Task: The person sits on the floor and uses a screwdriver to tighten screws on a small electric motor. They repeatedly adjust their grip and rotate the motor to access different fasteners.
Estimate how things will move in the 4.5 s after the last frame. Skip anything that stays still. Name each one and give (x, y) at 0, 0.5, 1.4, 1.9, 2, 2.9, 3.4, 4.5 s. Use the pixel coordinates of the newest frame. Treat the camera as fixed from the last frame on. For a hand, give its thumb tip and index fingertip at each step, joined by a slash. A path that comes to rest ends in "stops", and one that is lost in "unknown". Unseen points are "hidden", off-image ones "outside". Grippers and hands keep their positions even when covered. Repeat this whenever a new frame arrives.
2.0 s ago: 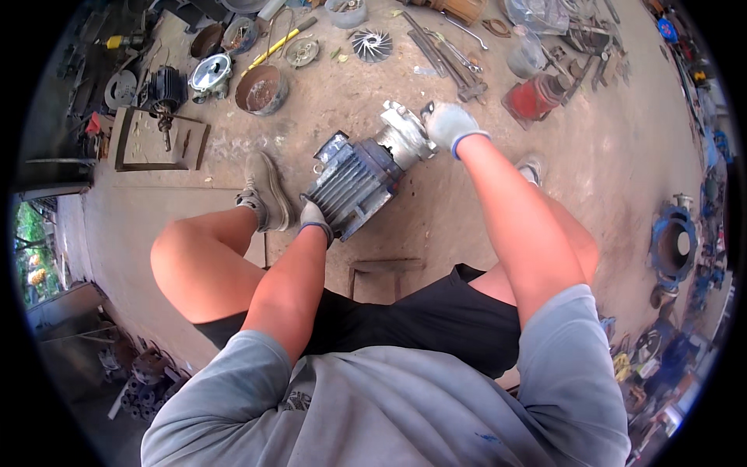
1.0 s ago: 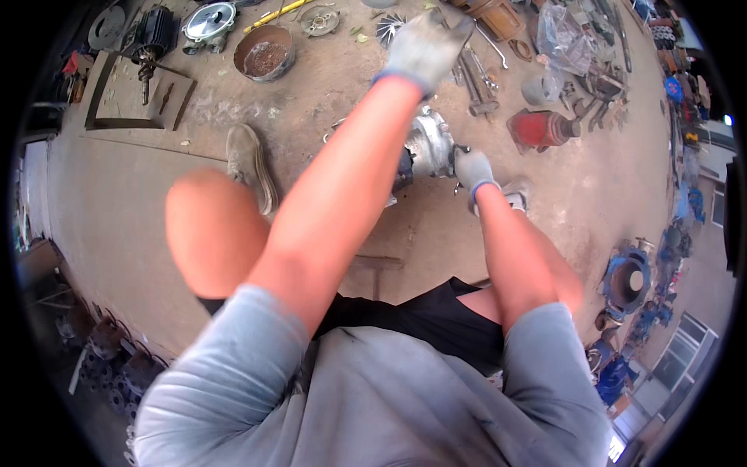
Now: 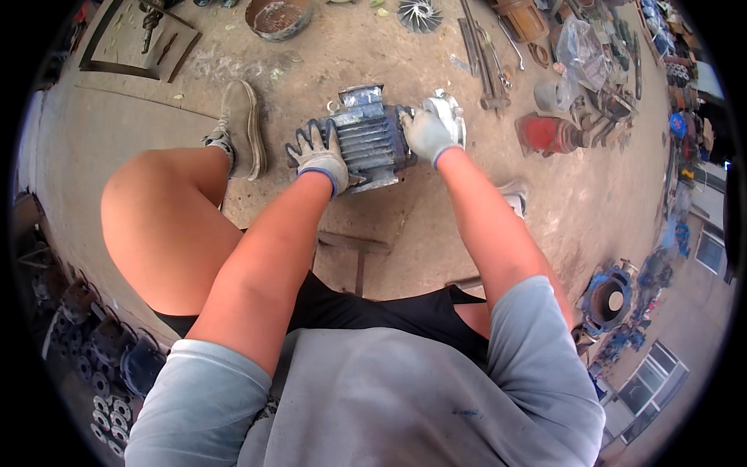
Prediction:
small steel wrench: hidden hidden hidden hidden (406, 178) (404, 181) (411, 169) (424, 154)
right hand: (402, 115)/(408, 116) (429, 168)/(428, 153) (418, 108)/(424, 114) (410, 163)/(411, 151) (410, 195)/(407, 181) (412, 192)/(424, 172) (408, 174)/(417, 171) (423, 161)/(424, 163)

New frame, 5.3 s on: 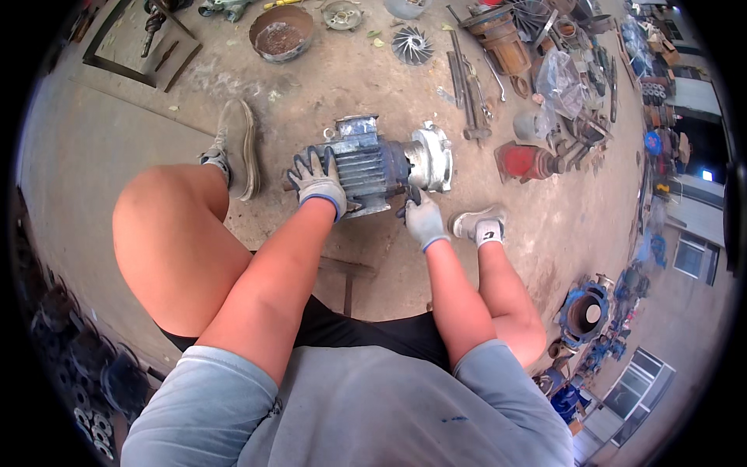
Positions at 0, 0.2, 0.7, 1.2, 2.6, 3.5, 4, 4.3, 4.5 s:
right hand: (409, 202)/(411, 187) (410, 194)/(407, 193) (406, 199)/(407, 192) (399, 216)/(402, 214) (399, 204)/(409, 199) (410, 202)/(415, 204) (402, 209)/(408, 207) (401, 207)/(408, 206) (405, 213)/(408, 210)

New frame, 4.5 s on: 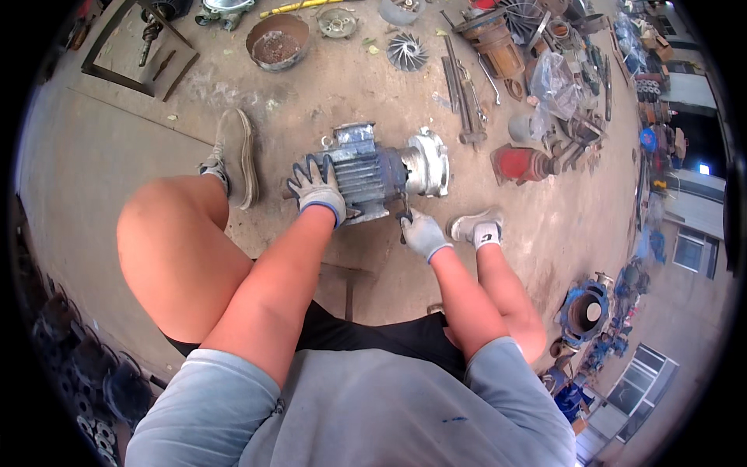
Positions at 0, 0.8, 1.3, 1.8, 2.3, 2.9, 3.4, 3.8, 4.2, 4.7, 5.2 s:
small steel wrench: (405, 204) (406, 204) (408, 202) (422, 195) (416, 196) (410, 197) (401, 204) (412, 192) (413, 193) (414, 194) (409, 202)
right hand: (405, 219)/(408, 216) (406, 217)/(411, 214) (406, 208)/(410, 203) (428, 199)/(434, 194) (411, 177)/(412, 170) (424, 208)/(424, 202) (404, 210)/(407, 208) (421, 191)/(432, 188) (423, 159)/(423, 155) (424, 198)/(424, 192) (420, 167)/(419, 153)

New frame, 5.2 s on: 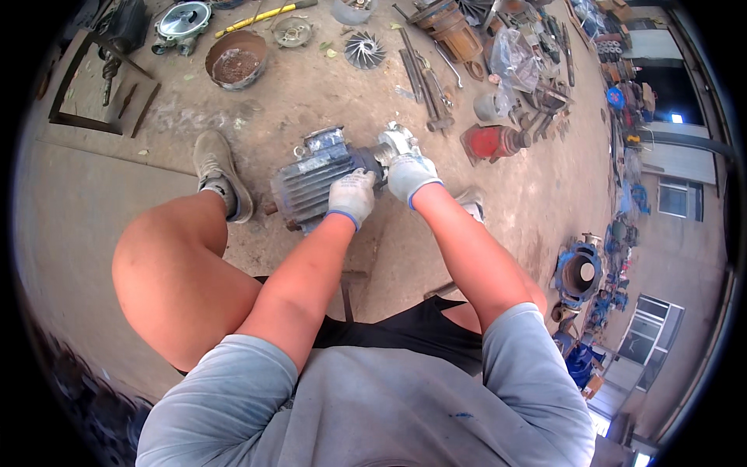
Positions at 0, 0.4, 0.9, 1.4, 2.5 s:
blue-gray electric motor with silver pump housing: (345, 173) (346, 173) (366, 176) (351, 173) (351, 173)
small steel wrench: (387, 196) (384, 203) (404, 202) (396, 194) hidden
left hand: (367, 189)/(369, 181) (369, 202)/(368, 180) (378, 203)/(378, 186) (368, 205)/(372, 183) (368, 195)/(370, 183)
right hand: (392, 161)/(389, 147) (392, 219)/(391, 216) (398, 202)/(393, 196) (409, 189)/(412, 184) (421, 203)/(417, 200)

